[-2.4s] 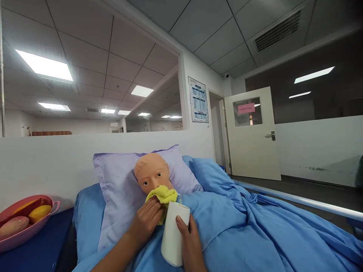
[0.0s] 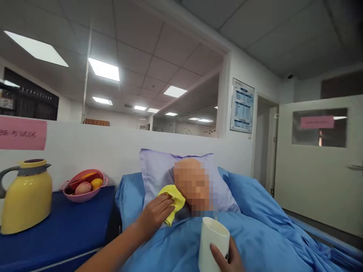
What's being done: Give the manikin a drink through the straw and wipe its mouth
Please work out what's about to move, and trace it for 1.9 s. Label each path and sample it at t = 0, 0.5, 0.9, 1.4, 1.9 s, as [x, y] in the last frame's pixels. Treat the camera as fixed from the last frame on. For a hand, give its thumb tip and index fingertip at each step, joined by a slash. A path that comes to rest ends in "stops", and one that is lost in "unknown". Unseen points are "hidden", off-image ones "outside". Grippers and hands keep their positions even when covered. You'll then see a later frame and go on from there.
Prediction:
yellow cloth: [173, 201] [82, 191] [59, 210] [59, 221] [64, 218]
white cup with straw: [214, 246] [154, 229] [120, 219] [89, 210] [89, 206]
left hand: [171, 213]/[175, 210] [75, 197]/[84, 193] [50, 218]/[59, 215] [57, 236]/[70, 221] [62, 233]/[75, 217]

